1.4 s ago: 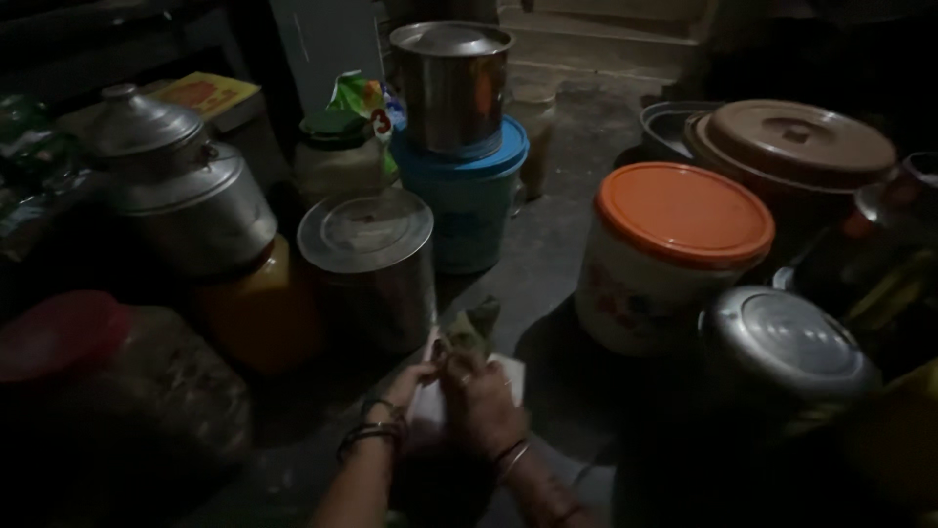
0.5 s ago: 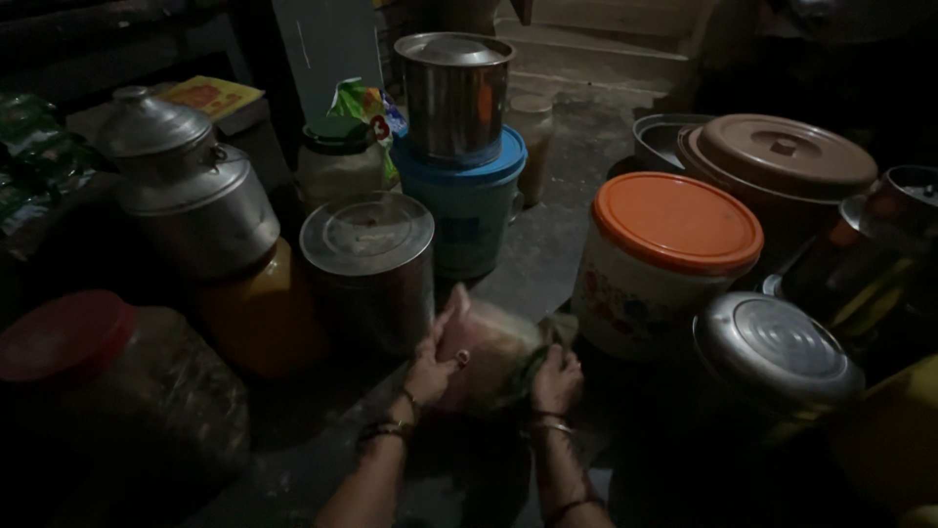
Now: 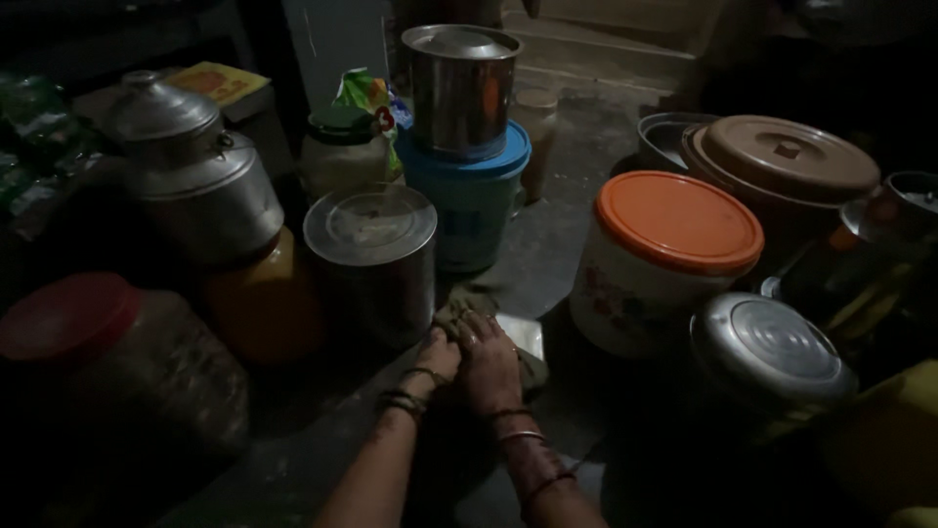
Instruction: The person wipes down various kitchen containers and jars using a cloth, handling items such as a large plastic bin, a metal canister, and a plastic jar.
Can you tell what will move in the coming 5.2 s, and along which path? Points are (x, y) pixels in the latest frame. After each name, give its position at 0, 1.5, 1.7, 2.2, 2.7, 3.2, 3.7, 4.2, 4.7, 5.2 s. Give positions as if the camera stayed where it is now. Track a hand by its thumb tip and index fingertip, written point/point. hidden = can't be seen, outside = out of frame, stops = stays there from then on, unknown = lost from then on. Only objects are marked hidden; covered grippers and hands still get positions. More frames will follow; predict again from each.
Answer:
dark green cloth: (472, 311) (493, 342) (506, 337) (486, 317) (504, 312) (500, 345) (484, 354) (525, 395) (585, 331) (444, 347)
plastic container with pink lid: (498, 352) (495, 366) (483, 363) (489, 354) (477, 355) (461, 374) (451, 374) (487, 359) (472, 372) (494, 384)
left hand: (460, 346)/(445, 334) (447, 355)/(441, 340) (463, 346)/(444, 334) (458, 343)/(444, 329) (468, 345)/(442, 339) (421, 358)/(424, 353) (408, 363)/(410, 354) (443, 335)/(441, 331) (474, 371)/(488, 350) (450, 357)/(436, 333)
right hand: (479, 341)/(482, 326) (472, 368)/(471, 347) (495, 342)/(489, 334) (475, 344)/(470, 318) (504, 327)/(503, 315) (514, 347)/(511, 325) (496, 362)/(501, 335) (526, 375)/(528, 376) (575, 334)/(589, 329) (453, 379)/(443, 362)

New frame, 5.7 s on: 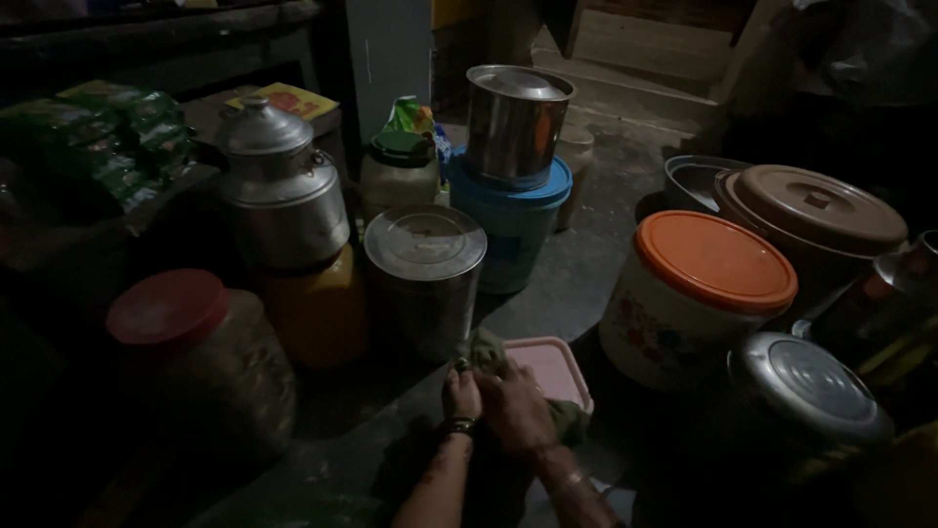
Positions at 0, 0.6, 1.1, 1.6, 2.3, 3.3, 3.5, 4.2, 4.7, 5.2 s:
dark green cloth: (490, 356) (565, 378) (574, 195) (490, 146) (675, 245) (623, 270) (573, 285) (567, 284) (643, 333) (592, 320)
plastic container with pink lid: (533, 390) (517, 405) (508, 226) (435, 175) (432, 193) stops
floral bucket with orange lid: (695, 305) (695, 305) (695, 305) (695, 305) (684, 299) (563, 326) (562, 312) (557, 323) (593, 359) (549, 382)
left hand: (480, 362)/(467, 352) (489, 368)/(468, 359) (479, 228)/(437, 204) (415, 167)/(362, 157) (647, 250)/(644, 273) (519, 302)/(485, 274) (507, 292)/(482, 266) (503, 302)/(473, 287) (509, 304)/(507, 280) (568, 283)/(492, 284)
right hand: (486, 401)/(475, 376) (573, 392)/(595, 395) (578, 206)/(579, 205) (509, 155)/(518, 144) (662, 268)/(659, 260) (608, 312)/(604, 278) (543, 336)/(532, 310) (522, 320)/(516, 298) (667, 274)/(676, 266) (601, 356)/(603, 321)

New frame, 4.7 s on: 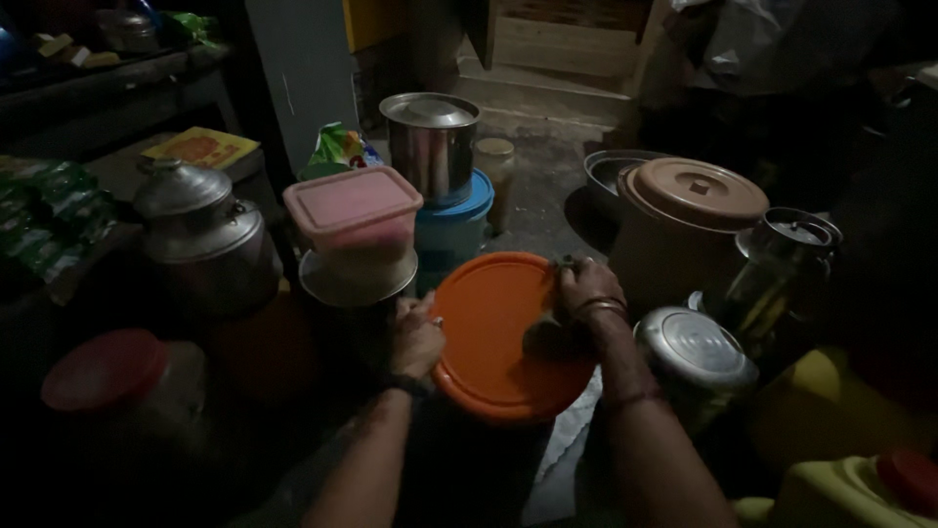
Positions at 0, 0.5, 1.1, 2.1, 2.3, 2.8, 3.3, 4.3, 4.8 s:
dark green cloth: (554, 323) (501, 321) (540, 375) (543, 398) (551, 328) (481, 282) (584, 393) (155, 373) (238, 357)
floral bucket with orange lid: (516, 352) (478, 379) (477, 387) (489, 404) (495, 374) (497, 378) (493, 378) outside outside
left hand: (436, 316)/(433, 294) (473, 295)/(416, 301) (456, 337)/(396, 315) (491, 336)/(466, 312) (477, 363)/(446, 321) (468, 332)/(434, 299) (506, 353)/(468, 304) outside outside
right hand: (565, 270)/(574, 261) (512, 351)/(511, 320) (548, 329)/(544, 320) (554, 346)/(557, 346) (537, 334)/(558, 310) (475, 346)/(475, 312) (588, 363)/(598, 362) (155, 281)/(172, 257) (221, 331)/(242, 293)

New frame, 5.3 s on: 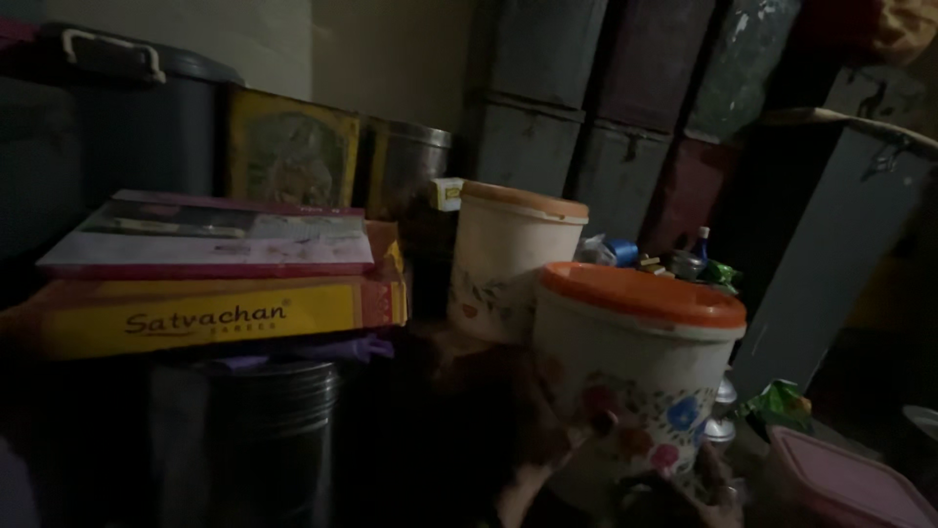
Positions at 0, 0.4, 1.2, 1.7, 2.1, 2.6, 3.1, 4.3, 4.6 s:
dark green cloth: (663, 499) (627, 315) (397, 250) (510, 278) (886, 420) outside outside outside outside
plastic container with pink lid: (850, 491) (850, 491) (850, 491) (850, 491) (861, 497) (877, 504) (861, 488) (927, 470) (927, 470)
floral bucket with orange lid: (630, 384) (602, 155) (251, 146) (306, 187) hidden hidden hidden hidden hidden
shiny steel canister with lid: (923, 433) (923, 433) (923, 433) (923, 433) (923, 433) (923, 433) (923, 433) (923, 433) outside
left hand: (630, 469)/(613, 395) (507, 331)/(441, 244) (304, 224)/(157, 177) (477, 259)/(410, 216) (870, 464)/(858, 419) (892, 506)/(854, 448) (863, 527)/(840, 462) outside outside
right hand: (680, 468)/(714, 435) (642, 279)/(669, 228) (370, 273)/(393, 222) (521, 253)/(523, 233) outside/(929, 376) outside (937, 526)/(927, 496) outside outside

